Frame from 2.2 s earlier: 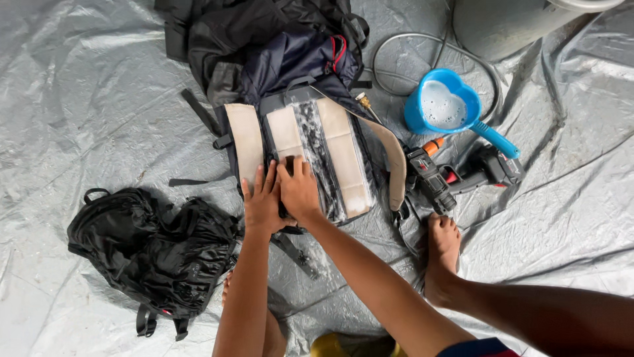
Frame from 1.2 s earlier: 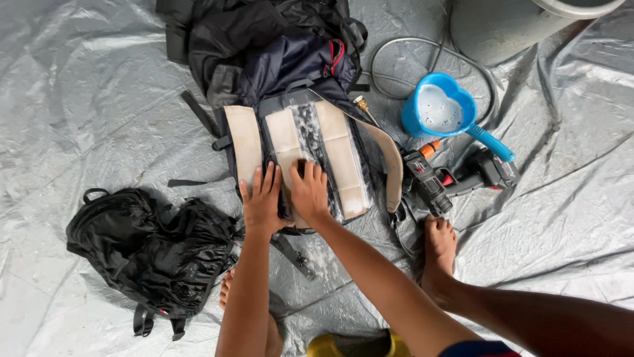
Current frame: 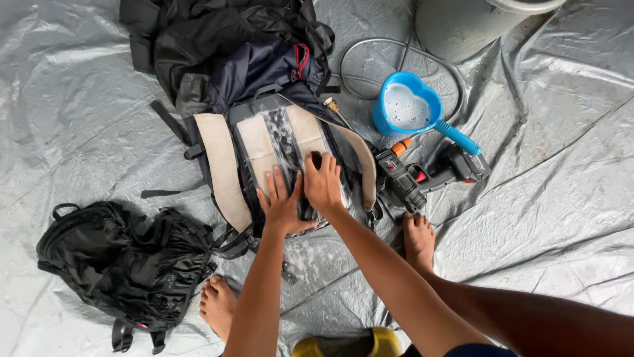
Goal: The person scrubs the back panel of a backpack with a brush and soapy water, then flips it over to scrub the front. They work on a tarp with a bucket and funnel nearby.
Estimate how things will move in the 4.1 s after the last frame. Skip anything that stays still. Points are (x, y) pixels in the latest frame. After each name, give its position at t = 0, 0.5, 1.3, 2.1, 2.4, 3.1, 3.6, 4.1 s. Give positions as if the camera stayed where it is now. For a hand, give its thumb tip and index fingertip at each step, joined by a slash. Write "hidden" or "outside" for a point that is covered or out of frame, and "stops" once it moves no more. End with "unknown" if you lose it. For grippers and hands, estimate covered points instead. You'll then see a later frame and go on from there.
small black scrub brush: (317, 166) (328, 183) (335, 175) (335, 202) (335, 170) (331, 207) (330, 190) (319, 163)
left hand: (316, 225)/(300, 173) (313, 219)/(302, 162) (313, 219)/(311, 161) (311, 217)/(311, 160) (314, 219)/(310, 161) (303, 212)/(307, 160) (305, 216)/(308, 160) (312, 217)/(307, 162)
right hand: (307, 169)/(309, 155) (319, 185)/(319, 173) (324, 180)/(328, 164) (324, 206)/(327, 190) (323, 174)/(328, 157) (322, 209)/(326, 195) (318, 192)/(326, 178) (306, 165)/(310, 152)

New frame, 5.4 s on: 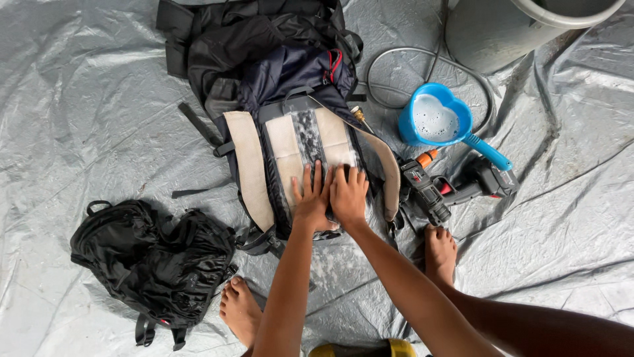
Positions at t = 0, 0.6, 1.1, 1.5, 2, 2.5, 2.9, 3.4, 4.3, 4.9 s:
small black scrub brush: (346, 178) (343, 179) (349, 161) (359, 186) (358, 202) (363, 182) (358, 161) (356, 221) (327, 150) (321, 155)
left hand: (334, 227)/(330, 167) (333, 226)/(330, 167) (334, 225)/(331, 166) (334, 224)/(332, 166) (325, 221)/(332, 166) (335, 225)/(330, 167) (336, 223)/(331, 167) (325, 224)/(315, 165) (319, 232)/(305, 176) (317, 234)/(303, 176)
right hand: (334, 179)/(340, 165) (331, 182)/(337, 168) (337, 168)/(344, 154) (347, 188)/(353, 174) (346, 201)/(354, 189) (351, 185)/(358, 167) (347, 165)/(352, 147) (345, 223)/(350, 208) (316, 150)/(319, 138) (310, 154)/(313, 142)

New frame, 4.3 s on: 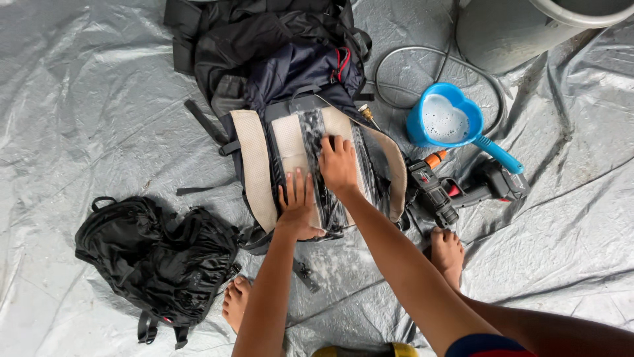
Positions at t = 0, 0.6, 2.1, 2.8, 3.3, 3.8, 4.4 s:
small black scrub brush: (333, 149) (327, 154) (322, 144) (322, 157) (327, 157) (341, 215) (352, 212)
left hand: (324, 232)/(311, 175) (322, 234)/(309, 175) (326, 237)/(314, 176) (325, 236)/(311, 177) (324, 235)/(310, 172) (309, 187)/(312, 169) (321, 207)/(312, 169)
right hand: (322, 148)/(325, 137) (316, 153)/(319, 141) (311, 143)/(314, 130) (312, 156)/(316, 144) (318, 155)/(320, 144) (332, 214)/(334, 202) (341, 205)/(349, 198)

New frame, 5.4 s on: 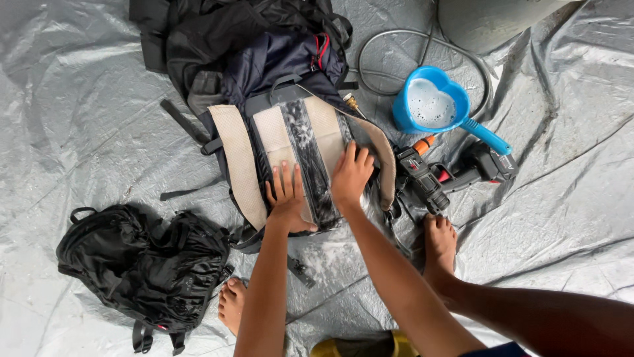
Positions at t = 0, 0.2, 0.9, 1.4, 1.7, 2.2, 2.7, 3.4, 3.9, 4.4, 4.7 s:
small black scrub brush: (356, 158) (340, 215) (349, 213) (354, 142) (343, 199) (348, 177) (356, 140) (330, 131) (422, 94) (374, 128) (342, 188)
left hand: (319, 230)/(299, 163) (323, 214)/(298, 168) (318, 230)/(298, 165) (318, 230)/(300, 166) (321, 230)/(298, 167) (319, 229)/(298, 164) (319, 228)/(299, 164) (320, 227)/(299, 163) (319, 225)/(300, 160) (321, 225)/(303, 164) (297, 218)/(309, 161)
right hand: (345, 151)/(352, 144) (330, 211)/(335, 201) (337, 211)/(342, 200) (342, 139)/(349, 130) (330, 196)/(335, 184) (336, 171)/(343, 161) (345, 134)/(352, 126) (323, 134)/(331, 125) (413, 96)/(433, 98) (364, 117)/(363, 114) (331, 190)/(342, 168)

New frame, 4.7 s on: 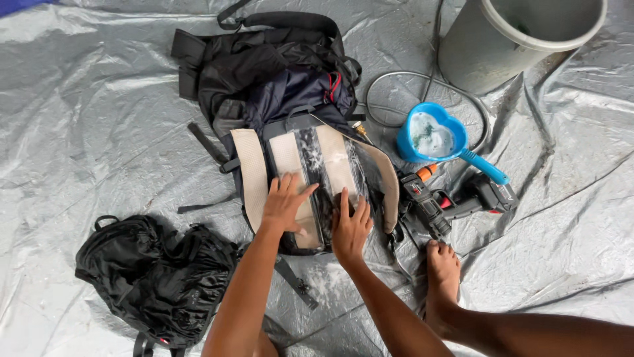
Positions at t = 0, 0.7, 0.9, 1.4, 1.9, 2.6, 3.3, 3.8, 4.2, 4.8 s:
navy backpack with beige padding: (305, 161) (279, 178) (275, 196) (280, 193) (278, 202) stops
small black scrub brush: (347, 208) (348, 184) (337, 168) (351, 187) (339, 167) (351, 184) (349, 201) (338, 155) (335, 149) (358, 166)
left hand: (303, 237)/(317, 183) (328, 233)/(310, 186) (349, 229)/(309, 194) (326, 231)/(335, 178) (341, 216)/(319, 170) (322, 217)/(327, 163) (319, 226)/(334, 172) (328, 192)/(329, 164) (323, 213)/(327, 168) (333, 189)/(336, 164)
right hand: (336, 210)/(347, 190) (334, 195)/(330, 175) (331, 185)/(318, 164) (347, 196)/(356, 173) (336, 174)/(332, 153) (343, 186)/(353, 171) (340, 204)/(344, 189) (328, 159)/(333, 143) (324, 152)/(329, 136) (347, 170)/(353, 154)

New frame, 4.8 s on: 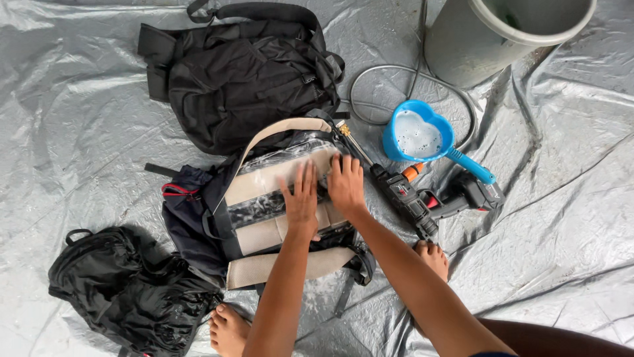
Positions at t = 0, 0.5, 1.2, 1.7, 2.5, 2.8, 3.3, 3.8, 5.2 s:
small black scrub brush: (342, 167) (353, 186) (349, 188) (338, 168) (347, 185) (338, 160) (346, 181) (350, 192) (338, 217)
left hand: (317, 191)/(318, 166) (331, 188)/(326, 165) (339, 210)/(322, 170) (311, 203)/(322, 163) (332, 210)/(324, 165) (315, 230)/(322, 166) (317, 234)/(321, 166) (324, 230)/(321, 166) (307, 196)/(323, 165)
right hand: (330, 171)/(336, 154) (344, 188)/(349, 174) (340, 190)/(345, 175) (328, 170)/(335, 155) (340, 189)/(342, 174) (330, 162)/(335, 147) (337, 184)/(341, 169) (341, 195)/(345, 181) (327, 225)/(331, 206)

